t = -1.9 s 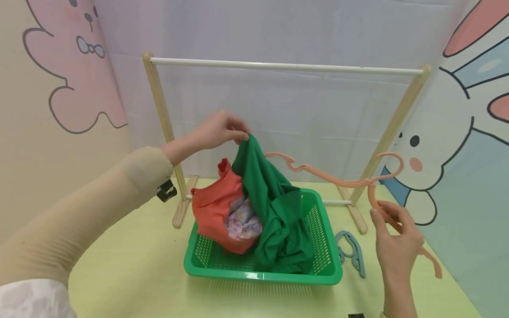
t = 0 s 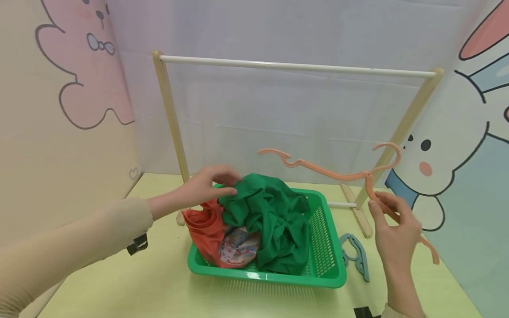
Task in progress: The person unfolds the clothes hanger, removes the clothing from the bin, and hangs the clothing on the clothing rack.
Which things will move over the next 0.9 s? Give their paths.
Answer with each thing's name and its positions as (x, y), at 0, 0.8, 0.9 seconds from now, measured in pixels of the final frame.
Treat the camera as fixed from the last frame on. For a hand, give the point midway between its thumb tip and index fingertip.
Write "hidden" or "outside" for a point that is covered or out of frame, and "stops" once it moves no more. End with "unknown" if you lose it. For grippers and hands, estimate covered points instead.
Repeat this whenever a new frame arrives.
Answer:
peach folding clothes hanger: (367, 175) (358, 157) (356, 157)
left hand: (238, 189) (224, 205) (224, 203)
right hand: (372, 196) (364, 177) (362, 175)

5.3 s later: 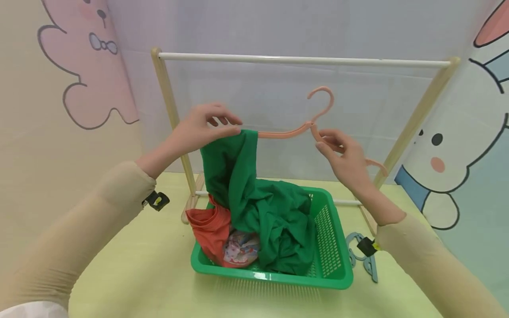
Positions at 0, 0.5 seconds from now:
left hand: (238, 128) (212, 127)

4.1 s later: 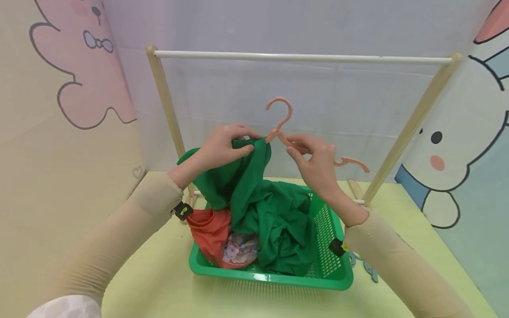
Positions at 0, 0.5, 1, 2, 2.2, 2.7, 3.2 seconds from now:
peach folding clothes hanger: (277, 132) (270, 124) (258, 91) (226, 92) (217, 98) (221, 110) (224, 116)
green T-shirt: (257, 201) (256, 199) (256, 187) (252, 184) (254, 183) (263, 179) (266, 181)
left hand: (257, 142) (254, 137) (242, 107) (213, 111) (206, 116) (208, 125) (210, 132)
right hand: (285, 143) (283, 141) (270, 153) (279, 162) (295, 155) (324, 146) (330, 142)

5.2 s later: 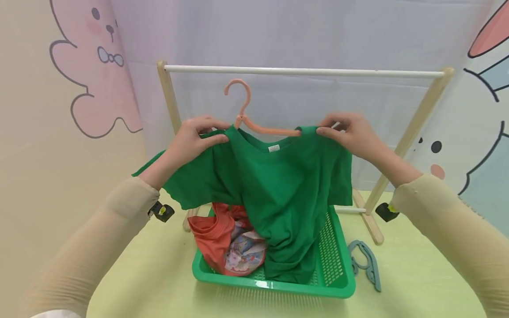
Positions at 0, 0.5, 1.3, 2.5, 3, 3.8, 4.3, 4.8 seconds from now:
peach folding clothes hanger: (241, 117) (244, 119) (246, 118) (269, 116) (285, 121) (288, 114) stops
green T-shirt: (273, 187) (274, 189) (274, 189) (278, 190) (279, 192) (285, 191) stops
left hand: (228, 134) (230, 135) (232, 133) (222, 132) (205, 126) (243, 136) stops
right hand: (316, 132) (306, 127) (300, 133) (313, 134) (326, 140) (332, 133) (330, 138) (322, 137)

